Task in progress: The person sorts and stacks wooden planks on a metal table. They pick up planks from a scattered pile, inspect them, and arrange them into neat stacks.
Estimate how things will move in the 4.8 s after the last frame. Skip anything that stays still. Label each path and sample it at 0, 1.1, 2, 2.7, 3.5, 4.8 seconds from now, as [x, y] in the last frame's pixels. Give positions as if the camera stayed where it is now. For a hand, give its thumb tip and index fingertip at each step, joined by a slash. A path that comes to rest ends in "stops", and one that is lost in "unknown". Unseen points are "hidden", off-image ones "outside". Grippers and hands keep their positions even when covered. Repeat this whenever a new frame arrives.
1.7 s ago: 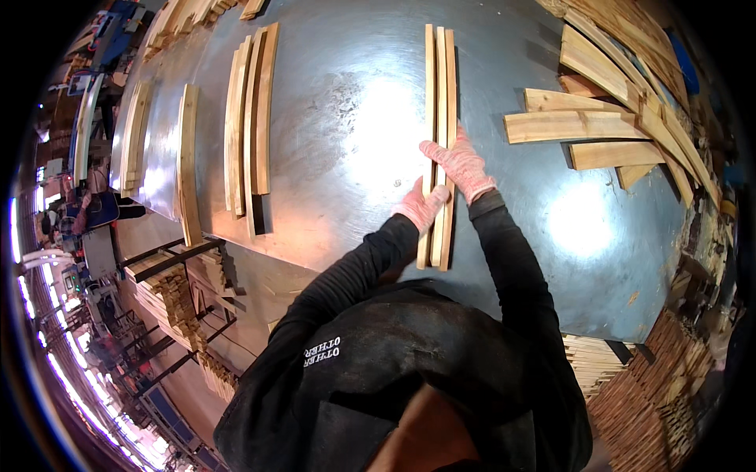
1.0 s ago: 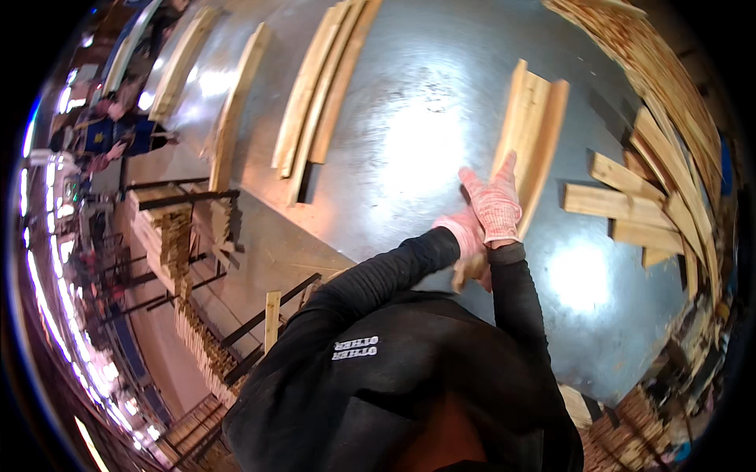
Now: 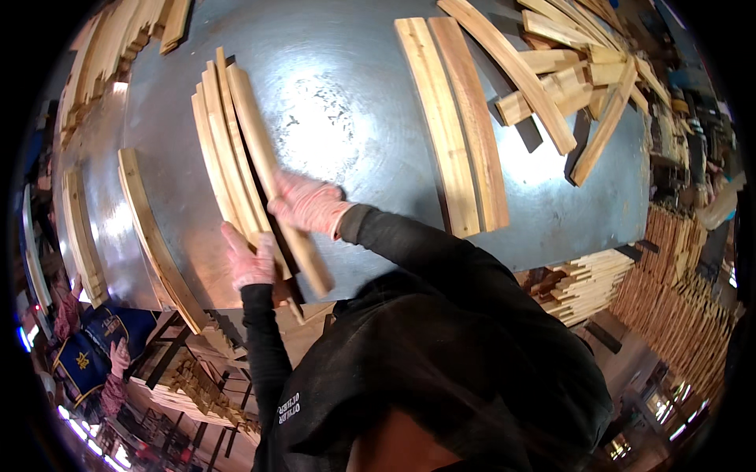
knotty wooden plank: [274, 177] [243, 176] stops
pale wooden plank: [439, 124] [464, 15] [425, 100] [412, 91] [359, 91] [296, 116]
reddish wooden plank: [475, 124] [447, 74] [454, 70] stops
short wooden plank: [213, 165] [151, 156] [163, 198] [163, 198] hidden hidden
light wooden plank: [514, 68] [514, 68] [514, 68] [514, 68] [514, 68] [345, 81]
brown wooden plank: hidden hidden [549, 131] [396, 107] [360, 99] [304, 117]
light wooden plank: hidden hidden [531, 19] [500, 2] [373, 98] [315, 113]
yellowish wooden plank: [606, 124] [606, 124] [606, 124] [606, 124] [606, 124] [452, 94]
left hand: [273, 237]/[220, 224] [184, 227]/[185, 230] [430, 129]/[435, 137] [431, 150]/[421, 144] [403, 137]/[332, 122] [335, 180]/[275, 161]
right hand: [282, 196]/[289, 170] [391, 43]/outside [554, 145]/[583, 119] outside [411, 67]/[425, 53] [461, 98]/[420, 62]

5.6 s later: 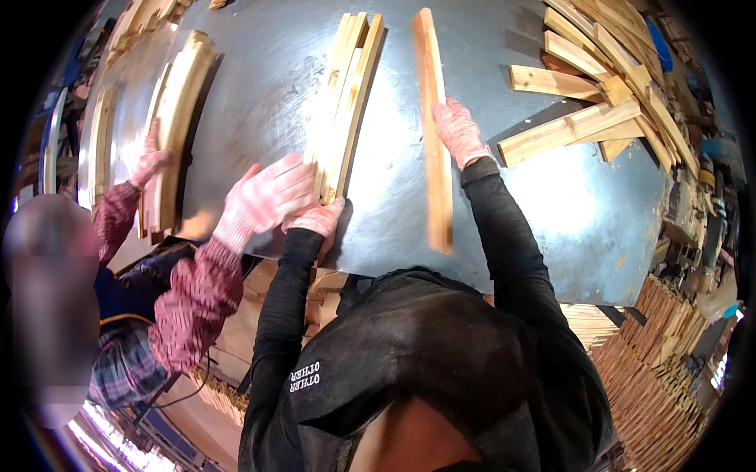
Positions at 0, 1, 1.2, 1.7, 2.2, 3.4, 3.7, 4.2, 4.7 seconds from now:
reddish wooden plank: [435, 130] outside outside outside outside hidden hidden hidden hidden
yellowish wooden plank: [357, 116] [271, 93] [271, 93] hidden hidden hidden hidden hidden hidden
long wooden plank: hidden [558, 87] [542, 88] [484, 118] [479, 167] [401, 110] [480, 115] outside outside
orange-toned wooden plank: hidden [521, 46] [521, 46] [532, 71] [516, 155] [400, 102] [459, 100] [440, 91] [417, 92]
yellow knotty plank: hidden hidden hidden [603, 67] [603, 67] [474, 56] [484, 82] [484, 82] [473, 62]
left hand: [338, 195]/[314, 168] [265, 50]/[255, 57] [230, 12]/[217, 20] [473, 109]/[464, 68] [431, 193]/[444, 187] [420, 173]/[403, 158] [469, 182]/[453, 166] [246, 3]/[224, 15] [418, 142]/[407, 136]
right hand: [430, 108]/[441, 100] [430, 87]/[430, 83] [432, 113]/[433, 101] [514, 122]/[547, 134] [492, 153]/[487, 147] [496, 113]/[515, 88] [458, 183]/[463, 153] [461, 171]/[459, 160] [476, 110]/[504, 93]

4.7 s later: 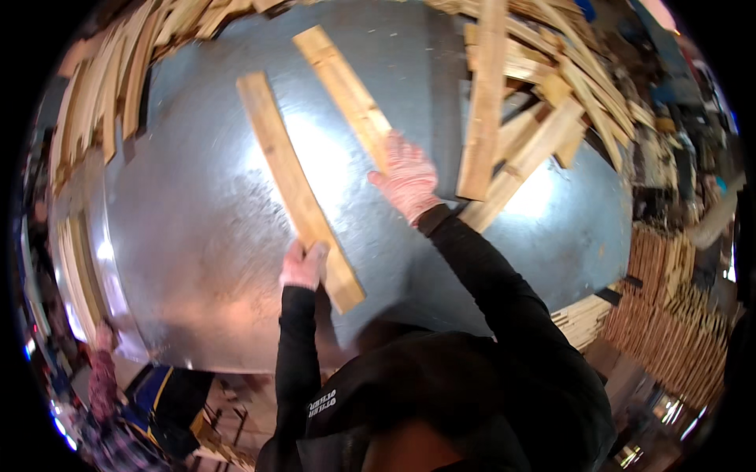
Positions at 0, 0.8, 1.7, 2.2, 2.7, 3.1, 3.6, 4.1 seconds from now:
orange-toned wooden plank: [293, 189] [318, 212] [294, 225] [462, 251] stops
yellow knotty plank: [354, 106] [212, 246] [122, 273] hidden hidden hidden hidden hidden
tan wooden plank: [486, 97] [501, 145] [309, 224] [475, 251] stops
pale wooden plank: hidden hidden hidden [489, 75] [482, 127] [447, 136] [441, 153] [410, 171]
knotty wooden plank: hidden hidden hidden [602, 126] [558, 161] [467, 139] [450, 182] [429, 168]
light wooden plank: hidden hidden hidden hidden hidden [622, 107] [551, 102] [511, 159]
left hand: [319, 242]/[309, 234] [246, 299]/[219, 296] [324, 302]/[300, 298] [441, 234]/[423, 221] [488, 217]/[478, 204] [481, 230]/[441, 217] [463, 245]/[449, 229] [439, 253]/[407, 245]
right hand: [371, 173]/[398, 134] [473, 189]/[454, 164] [505, 177]/[513, 141] [518, 133]/[516, 127] [558, 134]/[570, 132] [536, 154]/[547, 114] [568, 117]/[564, 75] [489, 112]/[478, 108]

